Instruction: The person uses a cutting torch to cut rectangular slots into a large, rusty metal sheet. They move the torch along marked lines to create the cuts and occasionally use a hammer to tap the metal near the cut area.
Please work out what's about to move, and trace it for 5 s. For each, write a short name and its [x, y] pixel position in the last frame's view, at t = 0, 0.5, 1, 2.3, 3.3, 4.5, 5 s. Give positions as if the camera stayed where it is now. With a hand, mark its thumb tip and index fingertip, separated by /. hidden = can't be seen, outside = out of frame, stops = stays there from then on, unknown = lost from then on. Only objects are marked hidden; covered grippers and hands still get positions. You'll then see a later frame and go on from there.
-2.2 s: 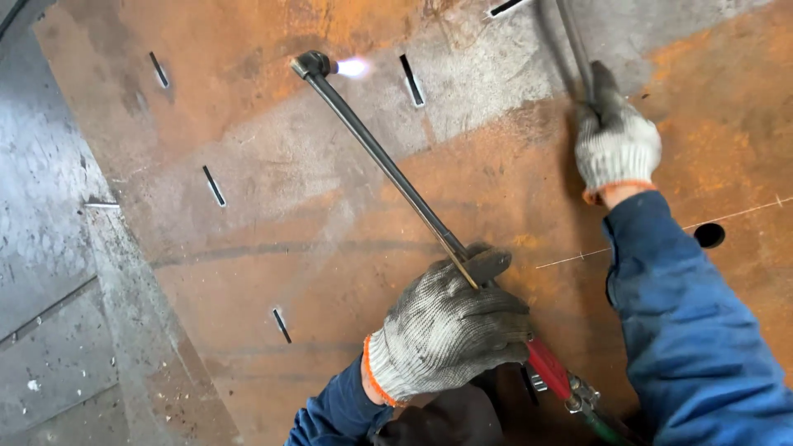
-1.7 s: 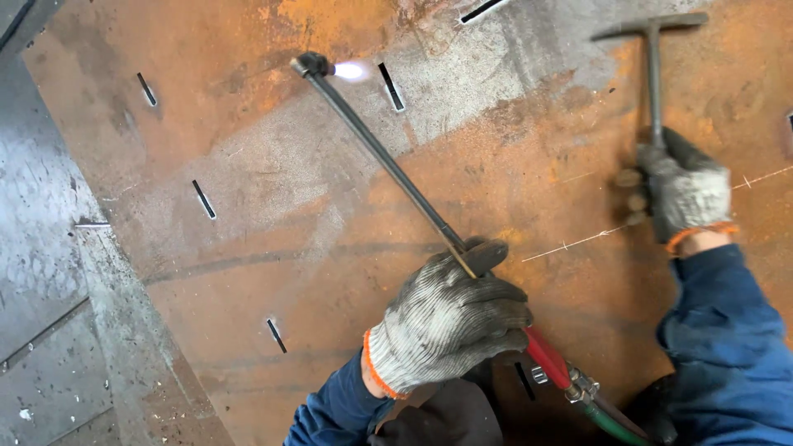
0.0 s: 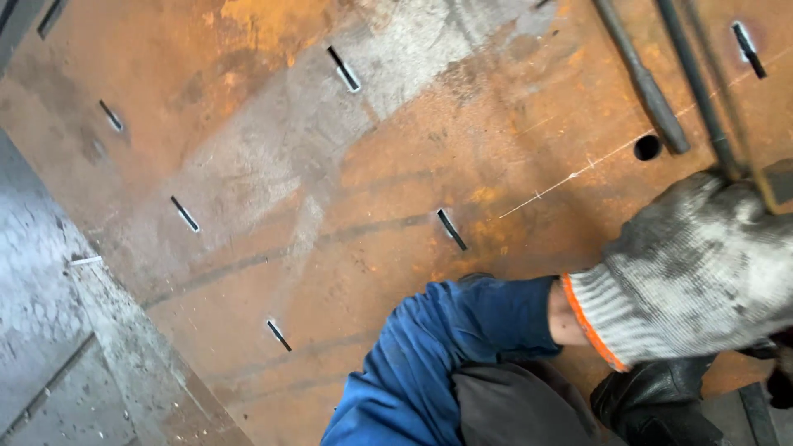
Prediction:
cutting torch with red handle: [729, 155] outside [634, 220] [564, 389] [556, 301] [649, 221] [643, 225]
left hand: [701, 320]/[740, 279] [788, 367]/outside outside outside [677, 413]/[681, 385] [720, 294]/[721, 255] [715, 293]/[708, 247]

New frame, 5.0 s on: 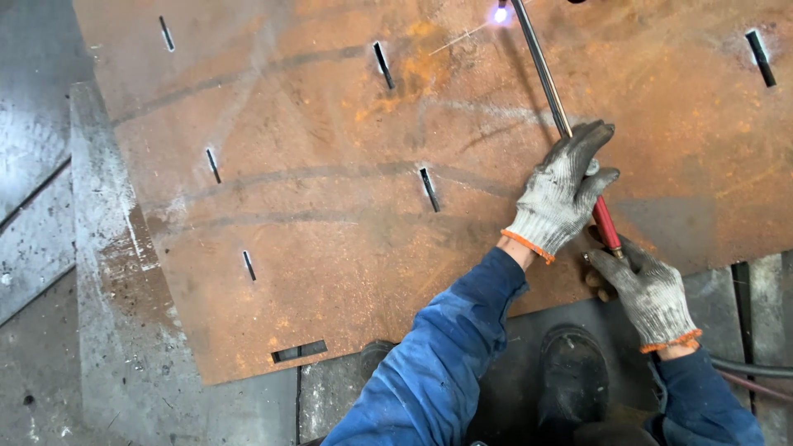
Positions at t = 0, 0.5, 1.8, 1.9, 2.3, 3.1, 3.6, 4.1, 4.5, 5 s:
cutting torch with red handle: [561, 124] [562, 119] [575, 109] stops
left hand: [614, 174]/[608, 128] [616, 172]/[609, 124] [624, 169]/[623, 132] stops
right hand: [599, 257]/[596, 243] [600, 255]/[598, 240] [604, 247]/[602, 233] stops

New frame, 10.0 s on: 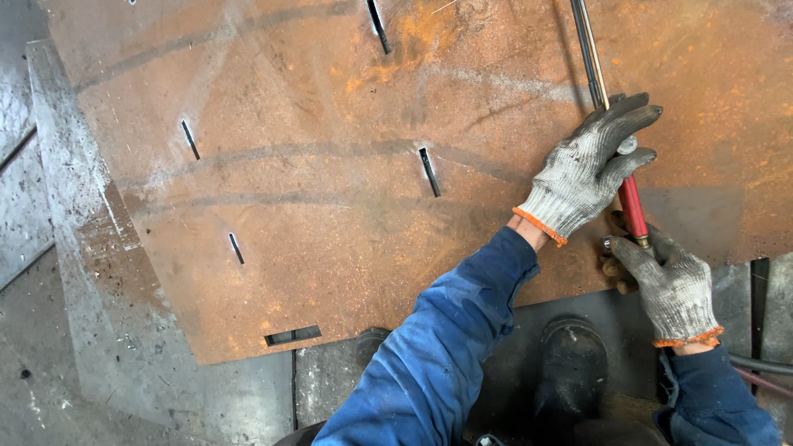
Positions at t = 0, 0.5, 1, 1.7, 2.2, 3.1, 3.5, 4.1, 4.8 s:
cutting torch with red handle: [600, 94] [598, 93] [598, 94] [598, 95] [603, 103] [587, 105] [587, 103] [596, 101] [594, 102]
left hand: [649, 157]/[654, 116] [648, 156]/[653, 116] [647, 157]/[653, 117] [647, 158]/[652, 118] [649, 164]/[657, 120] [635, 167]/[646, 122] [631, 163]/[637, 120] [644, 163]/[647, 121] [644, 163]/[651, 117]
right hand: [620, 241]/[621, 221] [621, 241]/[622, 224] [620, 241]/[621, 223] [621, 243]/[624, 224] [623, 252]/[625, 236] [614, 252]/[623, 237] [613, 256]/[621, 238] [615, 248]/[619, 228] [615, 248]/[620, 232]

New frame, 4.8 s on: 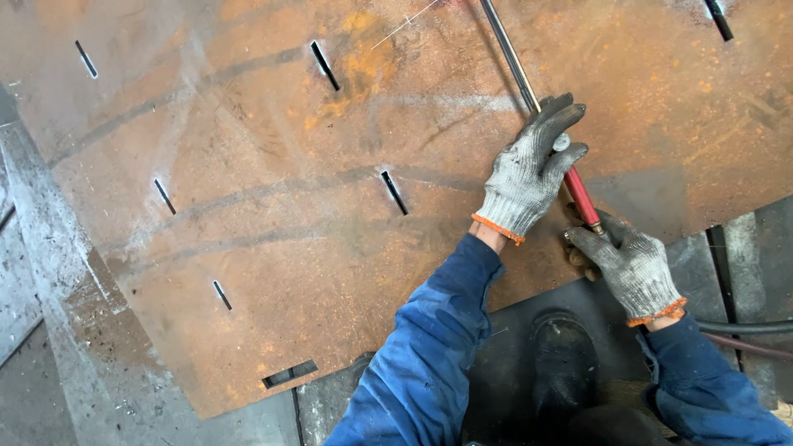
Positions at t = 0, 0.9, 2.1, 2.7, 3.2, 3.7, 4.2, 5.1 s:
left hand: [583, 152]/[580, 109] [583, 148]/[580, 110] [581, 148]/[583, 116] [581, 147]/[581, 118] [584, 151]/[581, 119] [586, 152]/[578, 121] stops

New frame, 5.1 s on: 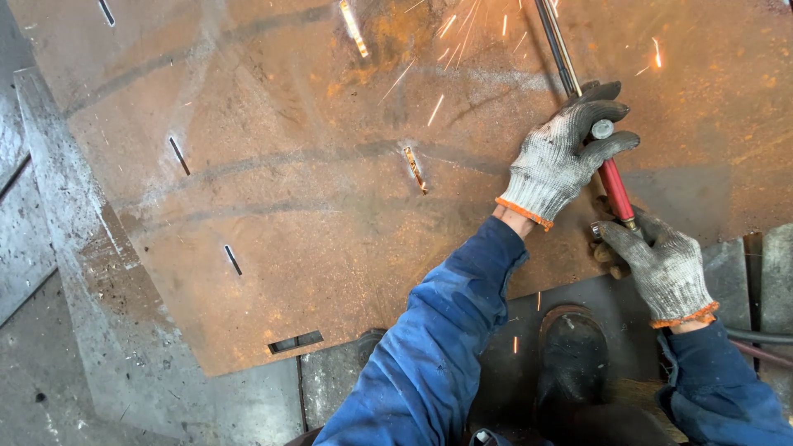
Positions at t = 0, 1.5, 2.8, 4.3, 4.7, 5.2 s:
cutting torch with red handle: [572, 87] [569, 87] [565, 90] [557, 92] stops
left hand: [630, 147]/[620, 112] [628, 145]/[614, 116] [626, 148]/[610, 115] [619, 148]/[605, 116] stops

